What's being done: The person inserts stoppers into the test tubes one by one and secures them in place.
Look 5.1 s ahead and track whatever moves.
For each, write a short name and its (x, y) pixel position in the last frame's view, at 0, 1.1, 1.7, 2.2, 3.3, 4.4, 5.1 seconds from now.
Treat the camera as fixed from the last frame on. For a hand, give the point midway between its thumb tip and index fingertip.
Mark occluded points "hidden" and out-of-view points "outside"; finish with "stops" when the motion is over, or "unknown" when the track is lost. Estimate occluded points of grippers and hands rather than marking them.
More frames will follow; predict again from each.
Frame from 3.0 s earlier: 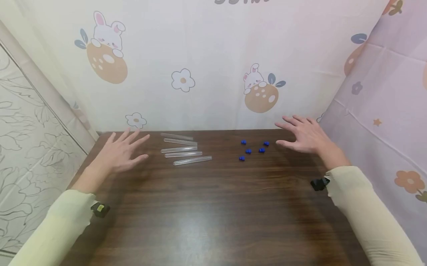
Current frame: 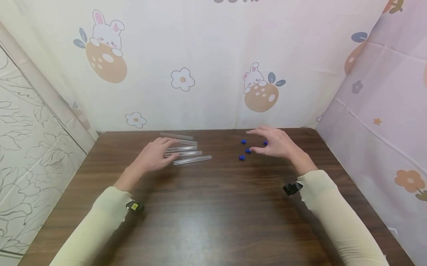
left hand: (184, 148) (192, 156) (195, 159) (196, 161) (195, 161) (193, 158) (190, 157)
right hand: (257, 142) (251, 153) (249, 158) (249, 160) (249, 160) (251, 157) (251, 155)

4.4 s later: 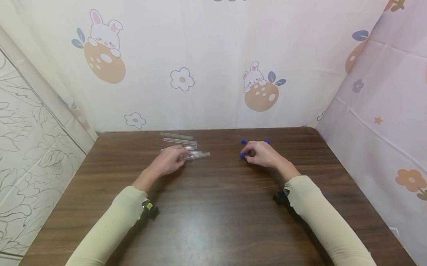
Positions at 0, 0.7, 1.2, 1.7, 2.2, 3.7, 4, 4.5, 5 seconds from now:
clear test tube: (191, 157) (190, 155) (188, 152) (186, 148) (183, 145) (179, 142) (179, 142) (180, 141) (184, 143)
blue stopper: (243, 155) (243, 153) (245, 148) (246, 143) (247, 141) (248, 137) (248, 137) (246, 137) (242, 139)
left hand: (193, 159) (190, 158) (188, 154) (184, 149) (181, 147) (182, 142) (181, 142) (183, 143) (187, 144)
right hand: (251, 157) (251, 155) (254, 150) (254, 145) (256, 142) (257, 139) (257, 138) (255, 139) (251, 140)

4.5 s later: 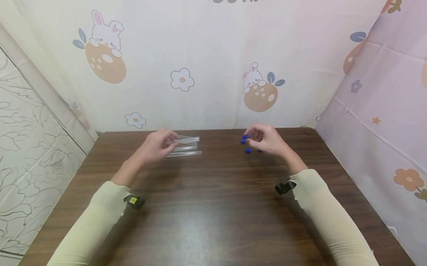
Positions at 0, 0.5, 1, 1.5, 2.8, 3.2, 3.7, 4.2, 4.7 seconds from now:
clear test tube: (180, 140) (184, 142) (188, 143) (191, 143) (198, 145) stops
blue stopper: (246, 137) (242, 139) (239, 140) (236, 141) (228, 143) (226, 143) (223, 145) stops
left hand: (183, 142) (186, 144) (191, 144) (193, 144) (202, 145) stops
right hand: (254, 139) (250, 140) (247, 142) (244, 142) (236, 144) (234, 145) (231, 146) stops

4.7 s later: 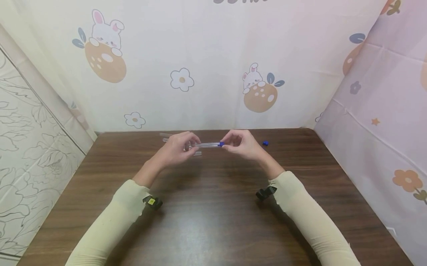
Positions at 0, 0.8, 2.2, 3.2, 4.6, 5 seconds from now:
blue stopper: (222, 144) (221, 143) (219, 139) stops
right hand: (229, 146) (228, 144) (228, 141) stops

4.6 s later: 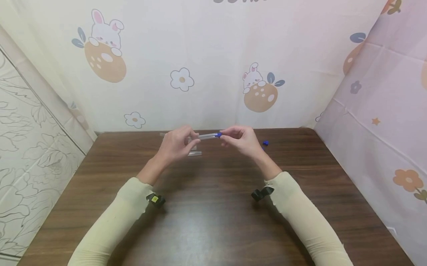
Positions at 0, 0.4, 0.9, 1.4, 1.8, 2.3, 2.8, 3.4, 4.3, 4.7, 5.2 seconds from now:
clear test tube: (199, 137) (200, 139) (202, 142) (203, 142) (202, 140) (202, 142) (201, 144) (200, 145) (197, 144) (191, 145) (184, 145)
blue stopper: (218, 134) (219, 137) (221, 140) (221, 141) (221, 137) (220, 140) (219, 141) (218, 143) (216, 143) (210, 144) (202, 144)
left hand: (203, 140) (205, 140) (207, 144) (210, 144) (210, 141) (207, 143) (204, 145) (204, 147) (201, 146) (195, 145) (187, 146)
right hand: (227, 136) (228, 139) (229, 143) (230, 144) (230, 138) (229, 141) (228, 142) (227, 144) (228, 143) (233, 143) (242, 142)

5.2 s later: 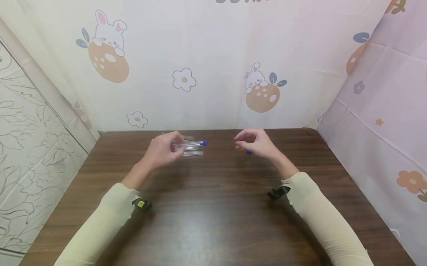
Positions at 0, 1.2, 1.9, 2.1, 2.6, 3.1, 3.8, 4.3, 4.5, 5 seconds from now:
clear test tube: (185, 145) (182, 142) (183, 145) (184, 148) (184, 151) (184, 156) (184, 161) stops
blue stopper: (204, 143) (200, 139) (201, 145) (202, 147) (203, 150) (202, 155) (201, 160) stops
left hand: (188, 145) (187, 143) (189, 147) (190, 149) (191, 153) (190, 158) (190, 163) stops
right hand: (243, 142) (251, 137) (254, 138) (255, 139) (256, 142) (255, 148) (256, 151) stops

